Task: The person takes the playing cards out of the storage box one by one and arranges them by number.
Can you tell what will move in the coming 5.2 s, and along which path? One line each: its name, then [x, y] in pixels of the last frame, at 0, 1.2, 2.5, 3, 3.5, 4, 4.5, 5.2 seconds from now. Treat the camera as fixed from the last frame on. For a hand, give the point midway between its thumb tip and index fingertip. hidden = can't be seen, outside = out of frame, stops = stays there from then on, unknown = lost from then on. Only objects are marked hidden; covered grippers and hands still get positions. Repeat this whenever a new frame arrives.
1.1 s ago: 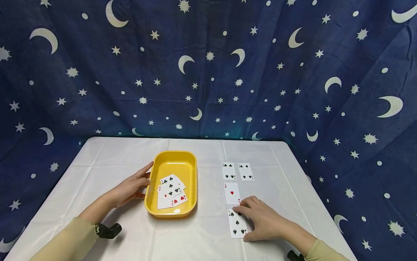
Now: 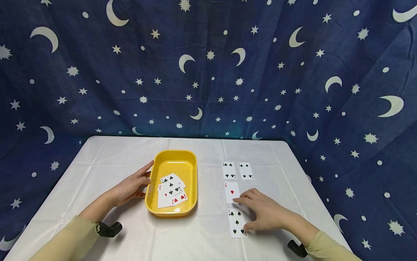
five of clubs playing card: [171, 186] [171, 186] [171, 186] [171, 186] [171, 186] [171, 186] [174, 181] [203, 174]
right hand: [240, 215] [190, 173] [171, 186] [170, 187] [171, 187] [172, 188] [174, 182] [206, 175]

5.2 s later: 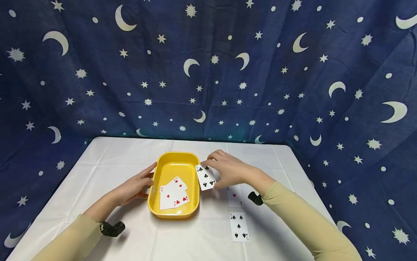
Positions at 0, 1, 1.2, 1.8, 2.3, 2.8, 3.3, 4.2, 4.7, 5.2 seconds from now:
five of clubs playing card: [206, 176] [249, 202] [256, 209] [260, 223] [260, 225] stops
right hand: [208, 177] [253, 203] [259, 210] [263, 225] [263, 227] [263, 227] [264, 227] [252, 206] [228, 185] [200, 179]

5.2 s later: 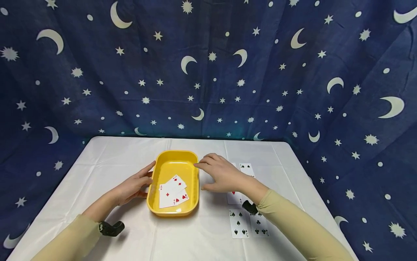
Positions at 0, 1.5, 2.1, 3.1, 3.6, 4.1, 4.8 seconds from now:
ace of diamonds playing card: [167, 194] [167, 195] [168, 195] [168, 192] [177, 180] [198, 170] [233, 174]
right hand: [199, 177] [168, 197] [168, 198] [168, 193] [175, 182] [199, 171] [234, 175]

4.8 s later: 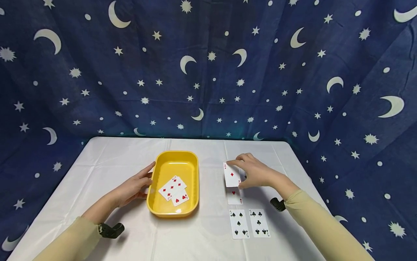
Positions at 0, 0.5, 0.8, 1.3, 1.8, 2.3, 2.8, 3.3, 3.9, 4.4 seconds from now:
ace of diamonds playing card: [233, 174] [248, 184] [251, 190] stops
right hand: [234, 176] [250, 186] [254, 192] [256, 195] [255, 195] [256, 193] [240, 178] [206, 173] [181, 182] [174, 189]

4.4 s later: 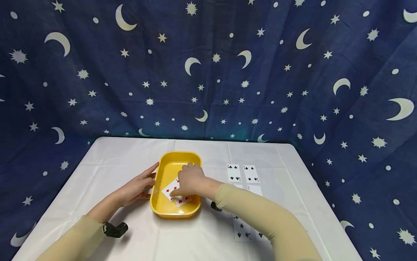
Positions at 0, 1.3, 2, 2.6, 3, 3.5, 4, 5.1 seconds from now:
five of diamonds playing card: [175, 189] [176, 189] [175, 189] [175, 189] [174, 189] [175, 184] [196, 172] [261, 197]
right hand: [178, 190] [175, 200] [178, 191] [176, 192] [176, 192] [176, 187] [198, 173] [265, 197]

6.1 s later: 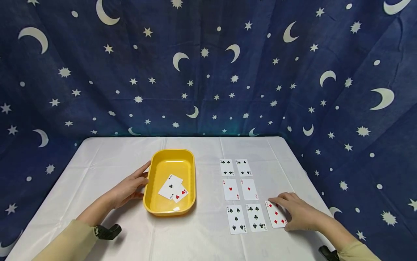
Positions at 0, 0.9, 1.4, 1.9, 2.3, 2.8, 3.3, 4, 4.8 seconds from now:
right hand: [279, 216] [279, 215] [257, 193] [214, 179] [191, 178] [175, 183] [173, 190] stops

